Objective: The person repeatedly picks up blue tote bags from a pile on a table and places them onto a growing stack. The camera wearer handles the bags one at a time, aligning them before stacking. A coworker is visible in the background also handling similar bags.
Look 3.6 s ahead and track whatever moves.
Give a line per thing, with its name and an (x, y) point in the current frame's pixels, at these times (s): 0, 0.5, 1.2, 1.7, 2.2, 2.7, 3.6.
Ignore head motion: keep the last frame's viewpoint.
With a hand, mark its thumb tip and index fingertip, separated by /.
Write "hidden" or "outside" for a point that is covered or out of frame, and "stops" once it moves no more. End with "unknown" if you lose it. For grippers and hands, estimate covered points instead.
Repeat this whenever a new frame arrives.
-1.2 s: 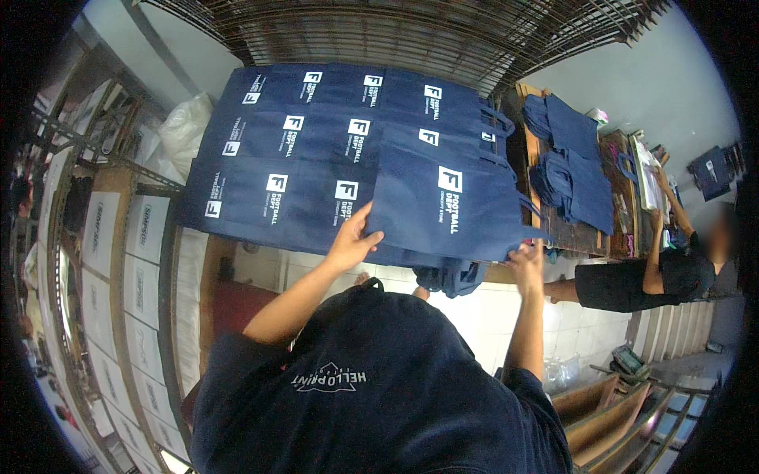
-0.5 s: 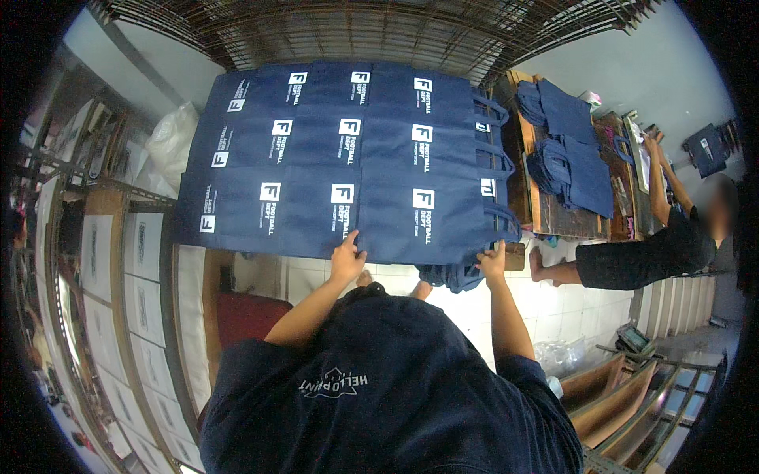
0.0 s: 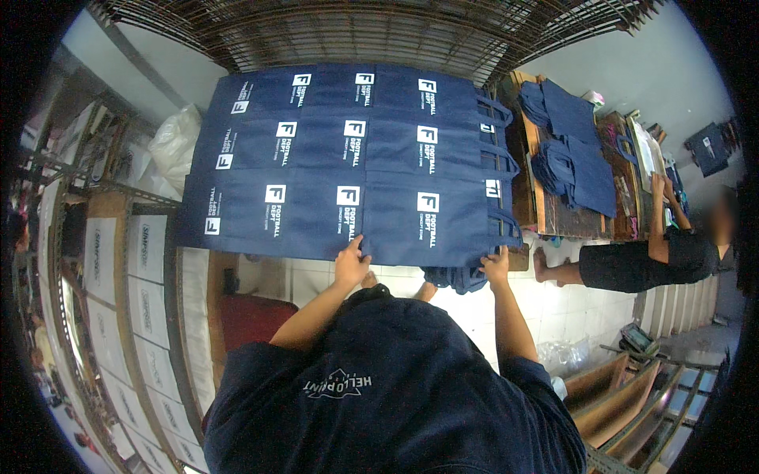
navy tote bag with white logo: hidden hidden (633, 177) (633, 177) (637, 192) (729, 223) (516, 125)
left hand: (368, 258)/(360, 236) (368, 257)/(359, 237) (354, 254)/(343, 236) (391, 272)/(378, 257) (477, 267)/(463, 254) (555, 230)/(553, 224) (429, 215)/(407, 195)
right hand: (482, 260)/(503, 242) (481, 259)/(502, 241) (515, 257)/(525, 255) (561, 213)/(549, 223) (580, 199)/(586, 201) (640, 236)/(633, 206) (499, 166)/(500, 151)

